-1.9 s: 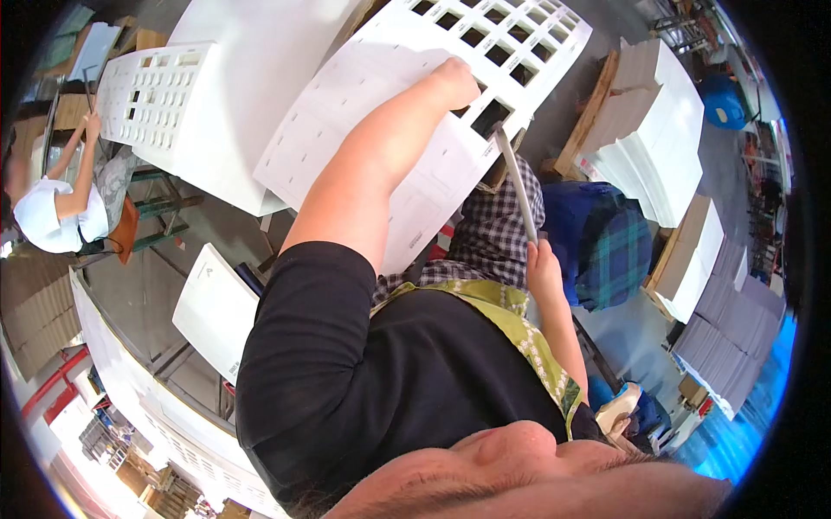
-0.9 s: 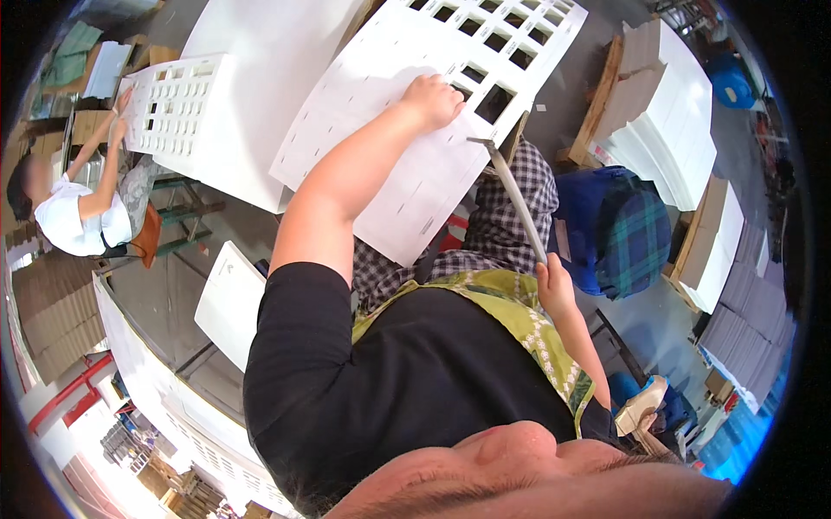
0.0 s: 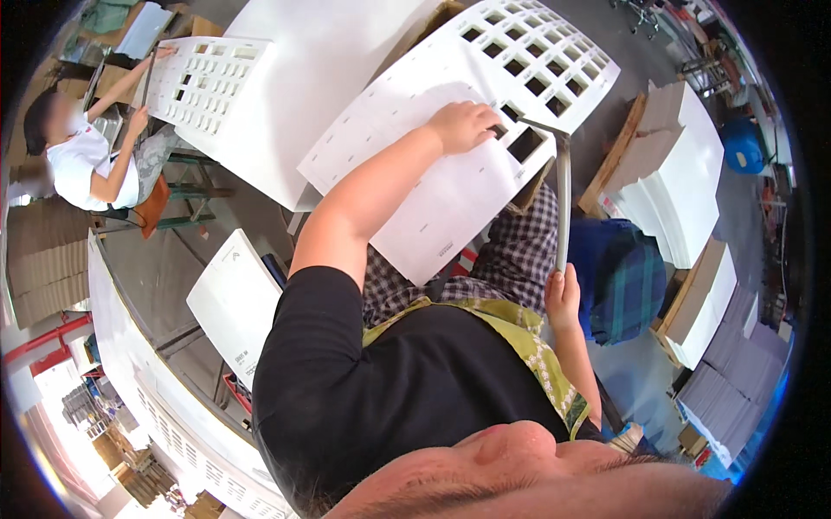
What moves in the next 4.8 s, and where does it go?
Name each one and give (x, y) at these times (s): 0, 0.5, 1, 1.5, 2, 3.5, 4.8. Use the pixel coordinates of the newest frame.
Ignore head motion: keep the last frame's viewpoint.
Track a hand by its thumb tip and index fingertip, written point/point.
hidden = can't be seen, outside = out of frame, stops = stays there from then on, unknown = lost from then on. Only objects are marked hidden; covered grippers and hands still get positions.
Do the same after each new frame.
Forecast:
long-handled metal pick hammer: (564, 201) (528, 148) (526, 151) (531, 151) (526, 156) (600, 162) (491, 87)
left hand: (486, 129)/(489, 118) (423, 58)/(405, 54) (429, 46)/(415, 54) (429, 46)/(417, 55) (431, 47)/(420, 55) (433, 47)/(425, 57) (415, 57)/(410, 61)
right hand: (558, 270)/(551, 279) (540, 210)/(543, 219) (539, 212)/(541, 221) (542, 215)/(544, 218) (540, 218)/(544, 223) (533, 190)/(531, 192) (512, 143)/(520, 155)

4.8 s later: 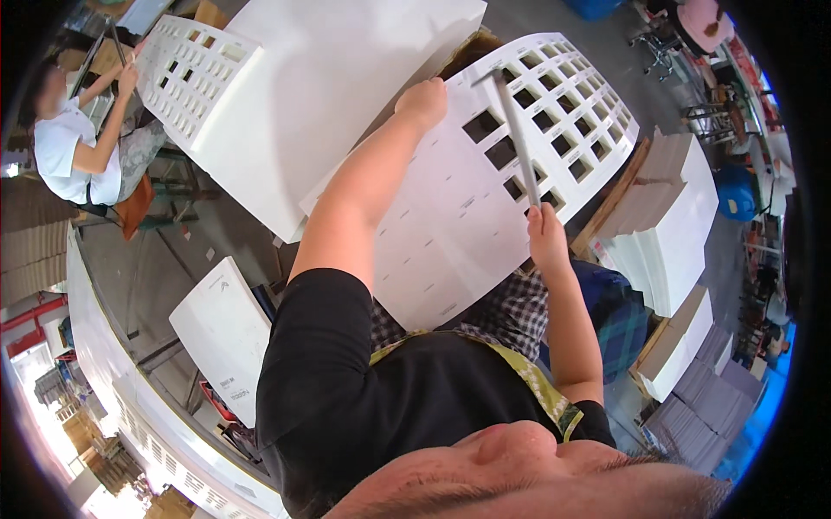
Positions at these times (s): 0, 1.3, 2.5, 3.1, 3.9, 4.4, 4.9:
stack of white die-cut sheets: (496, 156) (501, 158) (501, 156) (500, 157) (492, 160) (471, 136) (492, 149)
long-handled metal pick hammer: (521, 143) (534, 148) (541, 146) (509, 138) (547, 190) (562, 194) (544, 194)
left hand: (442, 90)/(435, 92) (440, 91)/(436, 81) (439, 90)/(439, 80) (438, 91)/(438, 81) (476, 119)/(472, 94) (450, 103)/(469, 66) (480, 118)/(491, 76)
right hand: (532, 208)/(536, 219) (541, 208)/(543, 214) (541, 217)/(546, 227) (529, 203)/(534, 212) (545, 257)/(539, 256) (547, 259)/(542, 262) (540, 263)/(537, 263)

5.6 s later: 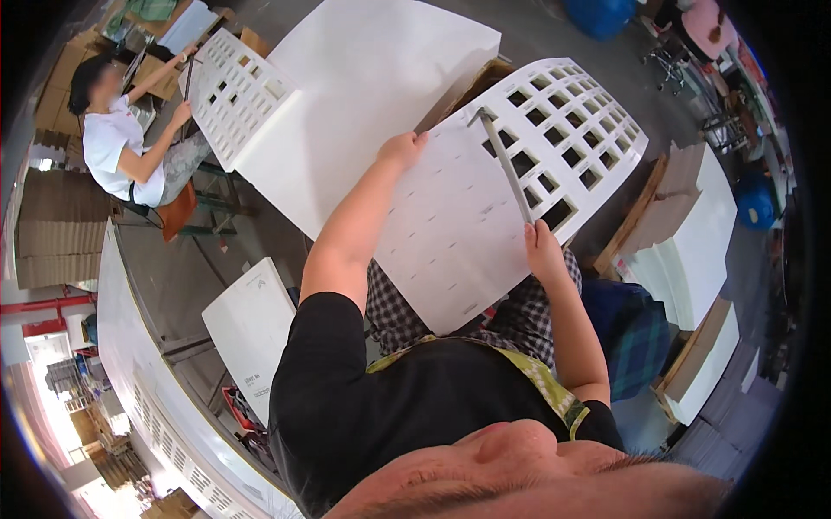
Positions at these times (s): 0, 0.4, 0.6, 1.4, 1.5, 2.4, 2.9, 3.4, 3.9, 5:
long-handled metal pick hammer: (509, 169) (557, 151) (511, 155) (531, 147) (544, 156) (528, 161) (598, 189) (647, 214) (638, 204) (678, 168)
left hand: (426, 136)/(415, 147) (430, 134)/(420, 144) (430, 134)/(420, 144) (430, 135)/(419, 146) (429, 134)/(420, 145) (428, 134)/(418, 146) (450, 128)/(447, 119) (480, 133)/(469, 128) (378, 167)/(371, 174) (381, 167)/(371, 175)
right hand: (528, 226)/(534, 236) (536, 221)/(539, 228) (534, 217)/(539, 224) (541, 218)/(544, 224) (539, 222)/(544, 227) (535, 225)/(540, 234) (581, 252)/(575, 259) (611, 248)/(610, 254) (622, 201)/(618, 206) (643, 166)/(652, 175)

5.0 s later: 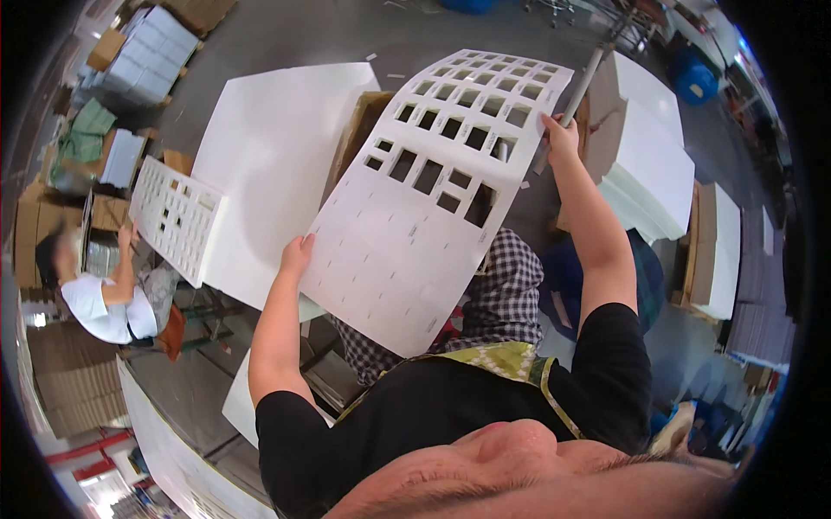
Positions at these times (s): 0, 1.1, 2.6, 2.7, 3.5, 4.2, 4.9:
stack of white die-cut sheets: (423, 179) (505, 253) (498, 245) (497, 244) (480, 225) stops
long-handled metal pick hammer: (578, 95) (592, 352) (510, 122) (508, 117) (485, 105) (475, 115) (496, 231)
left hand: (311, 236)/(309, 245) (408, 165)/(397, 165) (343, 254)/(336, 257) (341, 250)/(334, 254) (331, 220)/(327, 228) (337, 167)/(333, 185) (337, 164)/(334, 181)
right hand: (543, 115)/(556, 118) (577, 336)/(580, 344) (527, 168)/(532, 166) (527, 165)/(532, 164) (504, 147)/(507, 138) (502, 151)/(511, 141) (524, 282)/(528, 286)

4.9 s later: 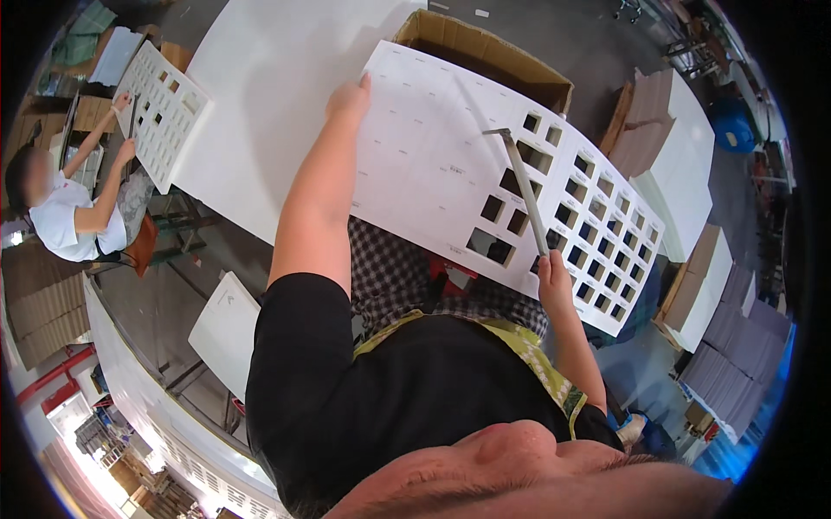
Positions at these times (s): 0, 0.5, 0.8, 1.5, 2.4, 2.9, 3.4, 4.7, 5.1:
long-handled metal pick hammer: (528, 196) (537, 185) (532, 190) (568, 203) (567, 169) (557, 154) (595, 180) (593, 158) (549, 171)
left hand: (366, 76)/(356, 94) (370, 73)/(360, 92) (371, 73)/(360, 91) (372, 75)/(361, 92) (472, 126)/(469, 121) (490, 148)/(484, 137) stops
right hand: (544, 258)/(545, 262) (549, 255)/(551, 261) (541, 256)/(545, 262) (551, 267)/(549, 270) (557, 240)/(551, 251) (557, 221)/(556, 229) (561, 229)/(560, 231) (563, 222)/(561, 226) (548, 221)/(552, 227)

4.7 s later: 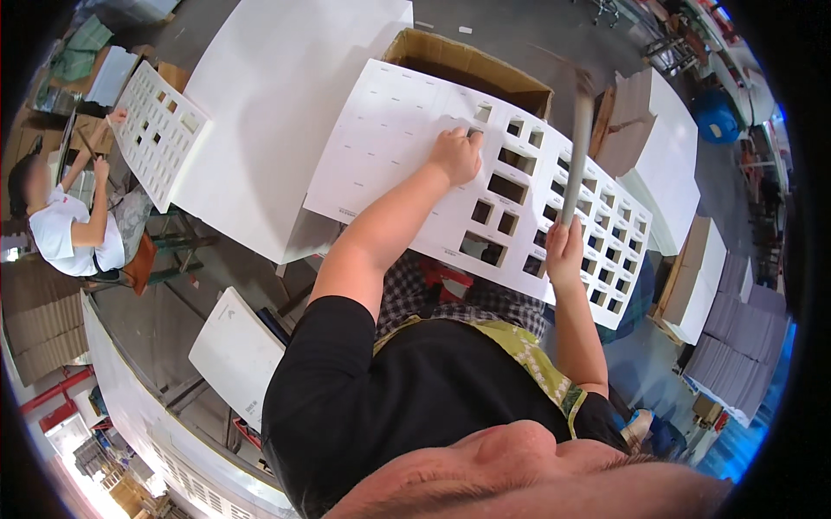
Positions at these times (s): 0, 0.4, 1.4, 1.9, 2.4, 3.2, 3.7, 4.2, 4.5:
long-handled metal pick hammer: (578, 158) (536, 174) (543, 92) (564, 89) (556, 97) (551, 92) (580, 113) (520, 150) (510, 164)
left hand: (475, 157)/(474, 143) (477, 157)/(475, 144) (491, 103)/(472, 104) (504, 95)/(483, 96) (411, 59)/(404, 59) (422, 66)/(400, 80) (420, 67)/(403, 80) stops
right hand: (553, 222)/(551, 226) (539, 223)/(543, 229) (556, 131)/(562, 138) (569, 133)/(576, 141) (563, 139)/(567, 140) (561, 138)/(565, 138) (567, 167)/(571, 166) (538, 214)/(535, 226) (522, 219)/(529, 230)

